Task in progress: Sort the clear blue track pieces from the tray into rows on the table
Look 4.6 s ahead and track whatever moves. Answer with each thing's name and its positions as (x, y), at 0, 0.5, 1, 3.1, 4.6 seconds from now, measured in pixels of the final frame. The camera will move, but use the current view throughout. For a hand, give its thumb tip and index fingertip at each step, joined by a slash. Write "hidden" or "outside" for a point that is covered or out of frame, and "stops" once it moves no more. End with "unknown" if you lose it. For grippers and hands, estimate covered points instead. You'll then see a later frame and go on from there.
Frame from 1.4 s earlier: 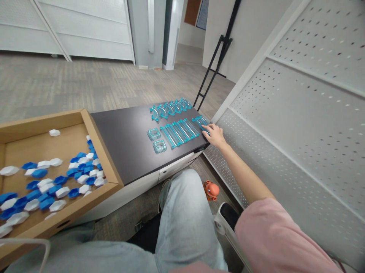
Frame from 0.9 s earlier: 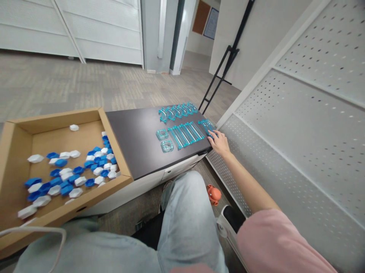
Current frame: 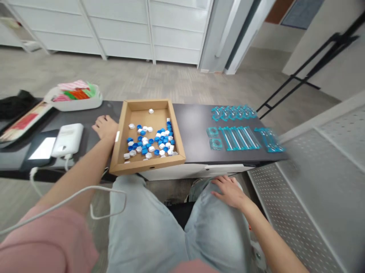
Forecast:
left hand: (109, 119)/(107, 119) (115, 121)/(108, 117) (110, 120)/(106, 119) (110, 117)/(104, 119) (125, 133)/(120, 121)
right hand: (212, 193)/(206, 186) (211, 182)/(209, 182) (208, 152)/(210, 141) (200, 139)/(209, 129) (202, 144)/(203, 149)

